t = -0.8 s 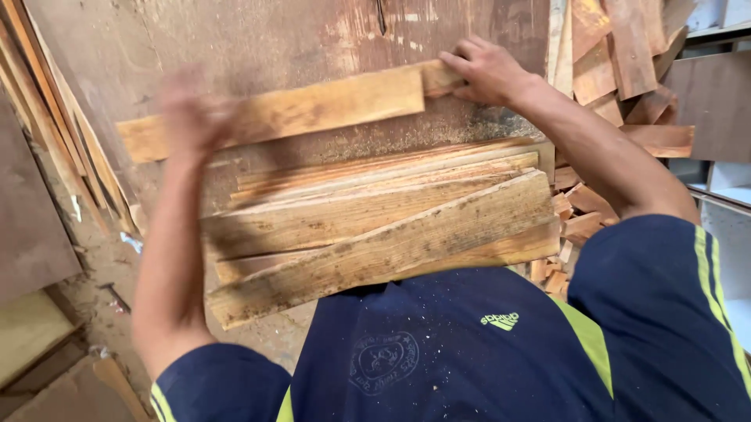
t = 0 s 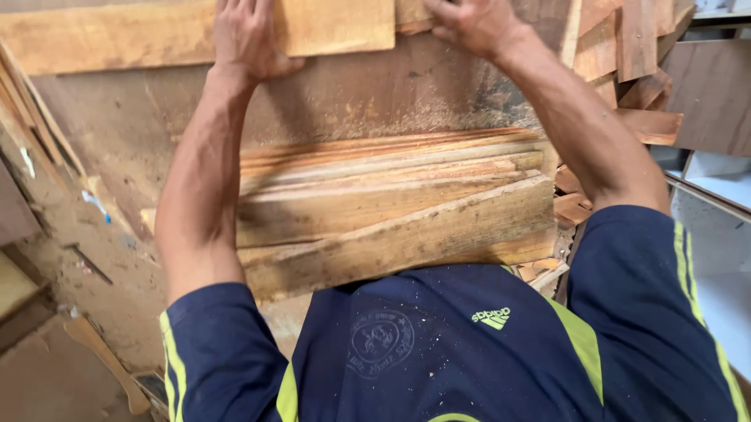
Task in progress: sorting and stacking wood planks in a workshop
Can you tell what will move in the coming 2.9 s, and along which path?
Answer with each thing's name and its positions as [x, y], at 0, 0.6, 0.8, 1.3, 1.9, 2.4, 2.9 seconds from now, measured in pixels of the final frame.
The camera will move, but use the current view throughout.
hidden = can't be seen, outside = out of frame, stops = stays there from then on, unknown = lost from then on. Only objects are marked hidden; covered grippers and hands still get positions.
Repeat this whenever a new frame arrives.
long light wooden plank: [194, 33] [191, 22] [190, 19] [187, 10] [191, 14] outside outside
short brown wood piece: [417, 14] [412, 15] [410, 15] [410, 7] outside outside outside

